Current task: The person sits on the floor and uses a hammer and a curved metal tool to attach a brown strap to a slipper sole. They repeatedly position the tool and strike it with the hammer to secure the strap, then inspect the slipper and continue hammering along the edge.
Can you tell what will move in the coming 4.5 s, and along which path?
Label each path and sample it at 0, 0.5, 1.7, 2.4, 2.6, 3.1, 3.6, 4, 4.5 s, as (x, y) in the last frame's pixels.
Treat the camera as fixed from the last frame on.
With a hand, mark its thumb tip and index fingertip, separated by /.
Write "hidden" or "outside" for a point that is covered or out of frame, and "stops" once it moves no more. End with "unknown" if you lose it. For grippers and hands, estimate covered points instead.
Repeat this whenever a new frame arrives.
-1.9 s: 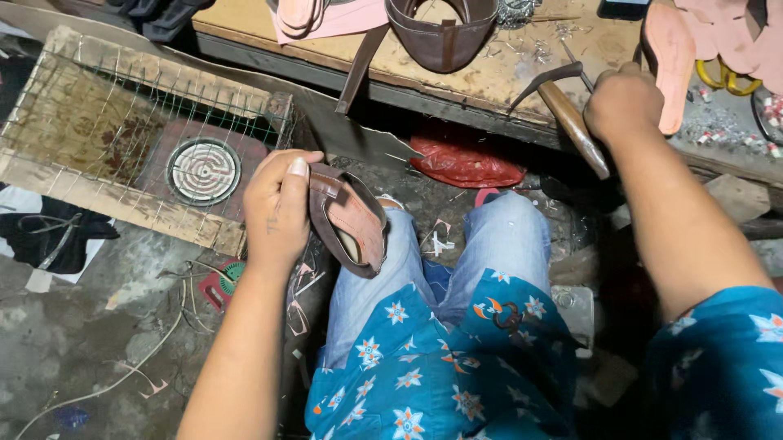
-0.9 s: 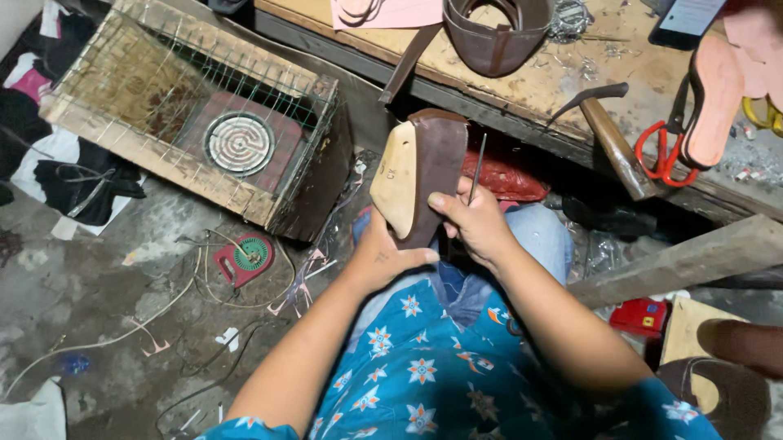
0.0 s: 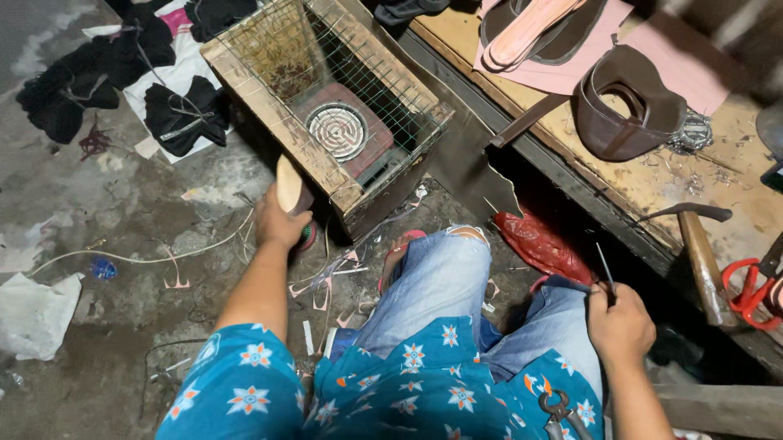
brown shoe on wooden last: (291, 186) (306, 139) (323, 125) (321, 122) (319, 122) (320, 122) (320, 122) (273, 168) (365, 179)
thin metal rod tool: (607, 271) (587, 263) (442, 242) (440, 238) (439, 239) (440, 239) (443, 241) (440, 237) (427, 232)
left hand: (321, 204)/(272, 156) (318, 185)/(283, 135) (323, 140)/(295, 129) (324, 140)/(294, 123) (324, 141)/(294, 124) (324, 143)/(296, 123) (323, 141)/(297, 122) (304, 189)/(246, 160) (358, 232)/(375, 177)
right hand: (594, 277)/(607, 280) (580, 276)/(593, 278) (428, 271)/(448, 254) (426, 267)/(447, 249) (426, 267)/(446, 251) (426, 268)/(448, 250) (427, 268)/(448, 251) (428, 264)/(447, 248) (406, 246)/(405, 230)

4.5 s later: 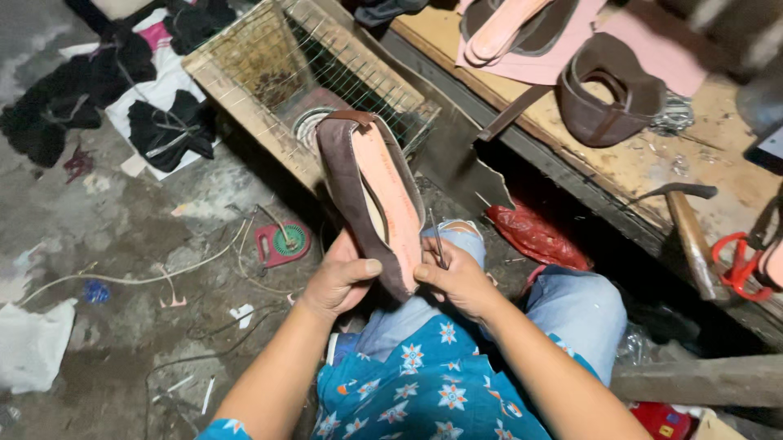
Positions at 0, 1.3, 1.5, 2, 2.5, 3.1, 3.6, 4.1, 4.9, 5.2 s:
brown shoe on wooden last: (371, 202) (489, 242) (493, 252) (467, 249) (469, 243) (514, 267) (495, 298) (498, 292) (456, 295) (459, 301)
thin metal rod tool: (438, 248) (520, 276) (537, 279) (506, 271) (531, 278) (600, 296) (678, 199) (727, 216) (722, 210) (729, 235)
left hand: (371, 260)/(382, 199) (494, 171)/(499, 187) (499, 188)/(498, 204) (465, 187)/(465, 203) (467, 182)/(476, 178) (518, 295)/(522, 217) (504, 340)/(512, 251) (510, 330)/(511, 239) (470, 230)/(472, 232) (478, 239)/(480, 240)
right hand: (418, 265)/(415, 247) (524, 269)/(507, 265) (535, 279)/(511, 268) (507, 285)/(486, 271) (534, 307)/(525, 289) (533, 289)/(538, 301) (669, 216)/(679, 198) (712, 216)/(733, 207) (715, 207)/(736, 199) (535, 262)/(537, 234)

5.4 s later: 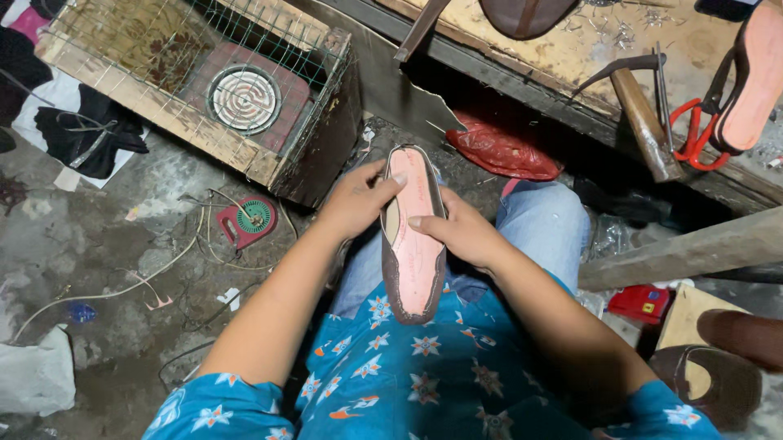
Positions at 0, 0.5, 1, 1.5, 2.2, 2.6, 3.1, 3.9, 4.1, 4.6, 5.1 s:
brown shoe on wooden last: (412, 232) (400, 233) (423, 228) (408, 233) (451, 257) (438, 249) (422, 198) (475, 199) (474, 199) (475, 204) (474, 206)
metal pincers: (540, 322) (540, 322) (540, 322) (540, 322) (540, 322) (540, 322) (540, 322) (540, 322) (525, 313) (483, 262) (463, 251)
left hand: (405, 175)/(404, 167) (390, 170)/(403, 176) (397, 169)/(399, 149) (399, 216)/(419, 196) (450, 276)/(467, 237) (433, 245)/(453, 219) (368, 167)/(390, 154) (434, 212)/(434, 176) (427, 214)/(435, 182) (429, 223)/(440, 199) (425, 228)/(442, 206)
right hand: (414, 223)/(410, 195) (405, 222)/(408, 188) (456, 183)/(438, 184) (426, 257)/(430, 224) (493, 250)/(479, 201) (493, 217)/(467, 172) (466, 275)/(487, 204) (531, 228)/(556, 215) (511, 331)/(537, 299) (467, 265)/(463, 249) (453, 259)/(468, 248)

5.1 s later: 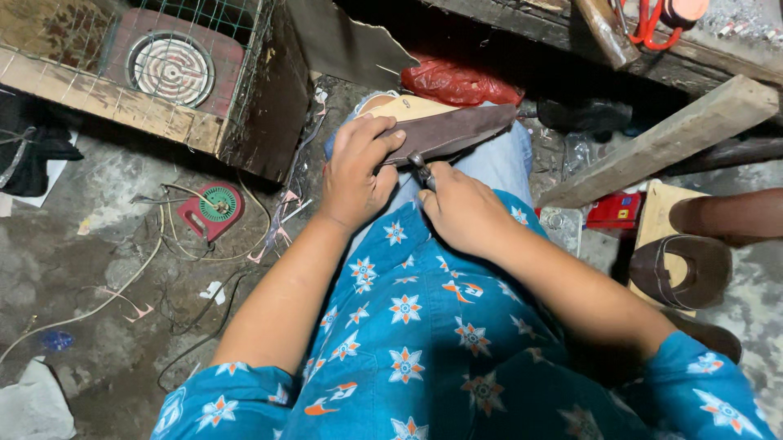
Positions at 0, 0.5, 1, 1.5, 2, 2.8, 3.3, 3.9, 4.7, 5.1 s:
brown shoe on wooden last: (434, 132) (444, 128) (449, 126) (453, 130) (459, 128) (471, 127) (472, 125) (464, 122) (463, 121) (453, 132)
metal pincers: (423, 172) (418, 168) (466, 152) (463, 159) (472, 181) (480, 145) (484, 172) (489, 168) (517, 216) (517, 216)
wooden-handled hammer: (603, 27) (603, 27) (603, 27) (603, 27) (603, 27) (603, 27) (603, 27) (603, 27) outside (566, 139)
left hand: (386, 168)/(400, 138) (401, 163)/(406, 114) (416, 157)/(421, 112) (418, 162)/(423, 115) (437, 140)/(444, 100) (445, 144)/(452, 110) (460, 132)/(460, 102) (471, 124)/(458, 105) (435, 153)/(444, 100) (440, 145)/(446, 108)
right hand: (422, 197)/(437, 183) (424, 189)/(436, 181) (485, 173)/(485, 151) (475, 179)/(483, 171) (466, 181)/(454, 168) (477, 176)/(488, 164) (474, 173)/(454, 166) (494, 201)/(493, 173) (586, 26)/(611, 7) (540, 161)/(545, 150)

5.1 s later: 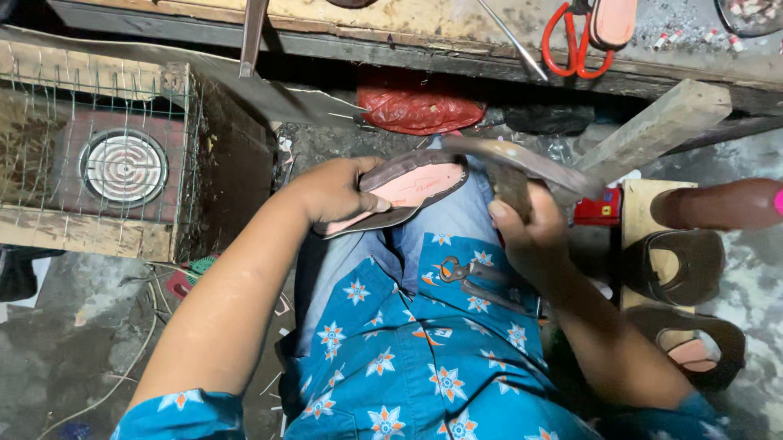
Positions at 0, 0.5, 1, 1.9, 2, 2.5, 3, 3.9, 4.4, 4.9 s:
brown shoe on wooden last: (398, 191) (396, 187) (394, 184) (384, 190) (391, 185) (409, 189) (359, 195) (370, 201) (375, 212) (371, 216)
metal pincers: (475, 281) (475, 281) (475, 281) (475, 281) (475, 281) (475, 281) (475, 281) (455, 289) (458, 246) (433, 229)
wooden-handled hammer: (511, 181) (439, 194) (523, 90) (421, 198) (396, 208) (505, 15) (564, 125) stops
left hand: (386, 210)/(388, 165) (383, 208)/(379, 162) (359, 208)/(365, 171) (363, 208)/(367, 169) (360, 208)/(364, 169) (443, 195)/(438, 158) (322, 202)/(297, 176) (387, 215)/(379, 174) (391, 218)/(393, 183) (393, 227)/(398, 191)
right hand: (490, 207)/(494, 192) (440, 213)/(458, 192) (487, 123)/(498, 121) (427, 221)/(423, 194) (416, 225)/(409, 189) (508, 43)/outside (417, 186)/(414, 143) (453, 300)/(464, 255) (457, 257)/(457, 230) (450, 237)/(452, 224)

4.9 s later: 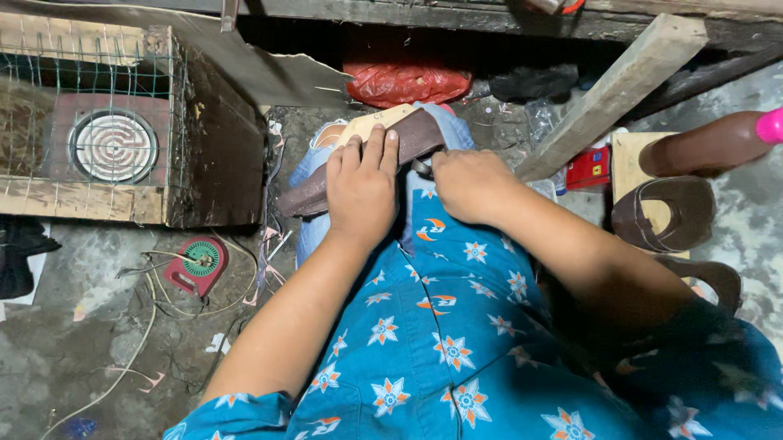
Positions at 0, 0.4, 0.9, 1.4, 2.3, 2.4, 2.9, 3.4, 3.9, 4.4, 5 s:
brown shoe on wooden last: (365, 159) (362, 158) (364, 153) (364, 147) (363, 134) (353, 158) (341, 194) (346, 120) (346, 135) (351, 136) (364, 133)
metal pincers: (427, 167) (422, 160) (417, 159) (416, 161) (445, 149) (421, 170) (399, 214) (409, 207) (357, 180) (347, 175) (355, 171)
left hand: (387, 170)/(389, 131) (388, 168)/(387, 129) (387, 160)/(390, 121) (395, 136)/(381, 129) (352, 156)/(319, 105) (344, 160)/(310, 117) (330, 170)/(292, 135) (328, 163)/(304, 114) (337, 180)/(322, 127) (338, 179)/(329, 131) (343, 165)/(343, 131)
right hand: (445, 180)/(445, 169) (430, 175)/(438, 162) (441, 180)/(436, 161) (437, 179)/(435, 167) (438, 172)/(427, 137) (420, 192)/(400, 158) (408, 227)/(387, 205) (411, 233)/(396, 213) (364, 208)/(362, 205) (371, 198)/(361, 164) (398, 182)/(385, 145)

